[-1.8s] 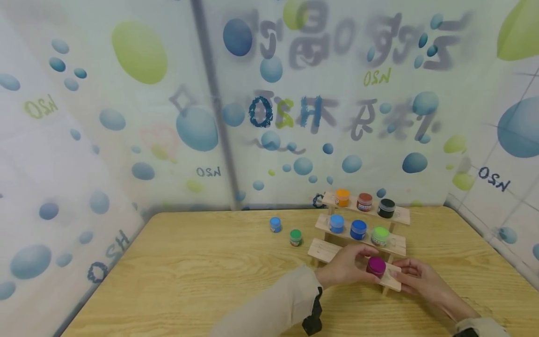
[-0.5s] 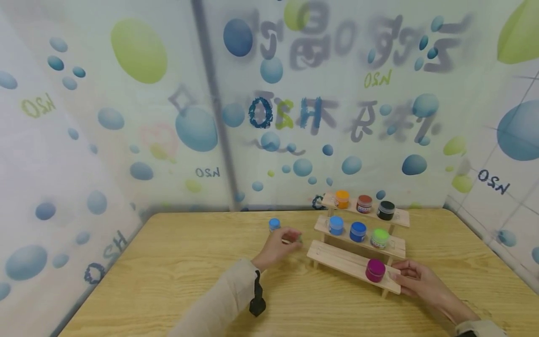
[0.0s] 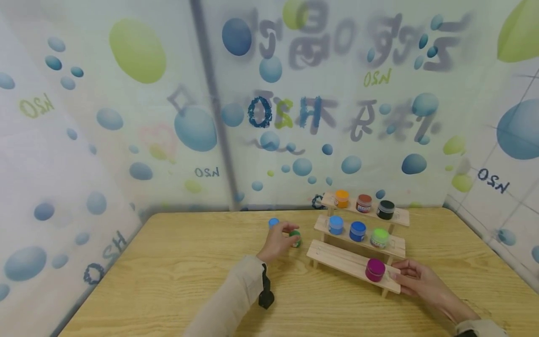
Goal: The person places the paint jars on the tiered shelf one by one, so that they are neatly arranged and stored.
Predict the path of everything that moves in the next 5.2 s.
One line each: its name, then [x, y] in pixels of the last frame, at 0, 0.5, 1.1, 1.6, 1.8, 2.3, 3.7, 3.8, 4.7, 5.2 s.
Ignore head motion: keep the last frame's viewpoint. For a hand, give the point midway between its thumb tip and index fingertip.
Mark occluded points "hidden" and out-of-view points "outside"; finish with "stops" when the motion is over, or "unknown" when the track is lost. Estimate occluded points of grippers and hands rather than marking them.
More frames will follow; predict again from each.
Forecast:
green-lidded paint jar: [295, 239] [295, 238] [294, 239] [294, 239] [294, 240] [291, 238] [344, 257] [347, 257] [352, 260] [352, 261]
left hand: [295, 232] [295, 235] [294, 236] [294, 237] [294, 238] [291, 236] [346, 256] [350, 256] [354, 259] [354, 261]

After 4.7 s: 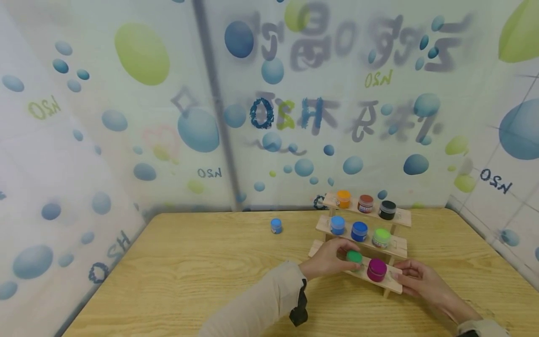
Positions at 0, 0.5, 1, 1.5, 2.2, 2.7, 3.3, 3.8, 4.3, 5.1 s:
left hand: [356, 259] [355, 261] [355, 261] [355, 261] [330, 251] [297, 242] [273, 222] stops

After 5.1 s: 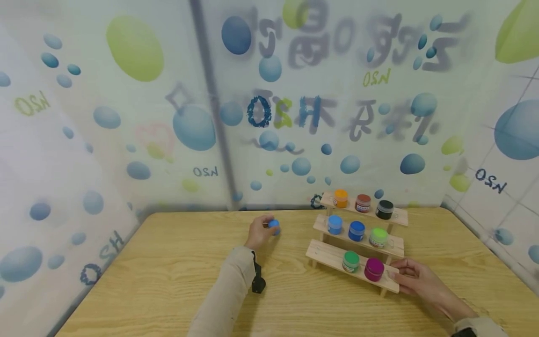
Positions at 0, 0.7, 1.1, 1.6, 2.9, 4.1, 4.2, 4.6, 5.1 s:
light blue paint jar: [275, 227] [276, 237] [280, 246] [283, 249] [304, 249] [328, 252] stops
left hand: [272, 223] [274, 234] [278, 243] [282, 246] [304, 248] [328, 253] stops

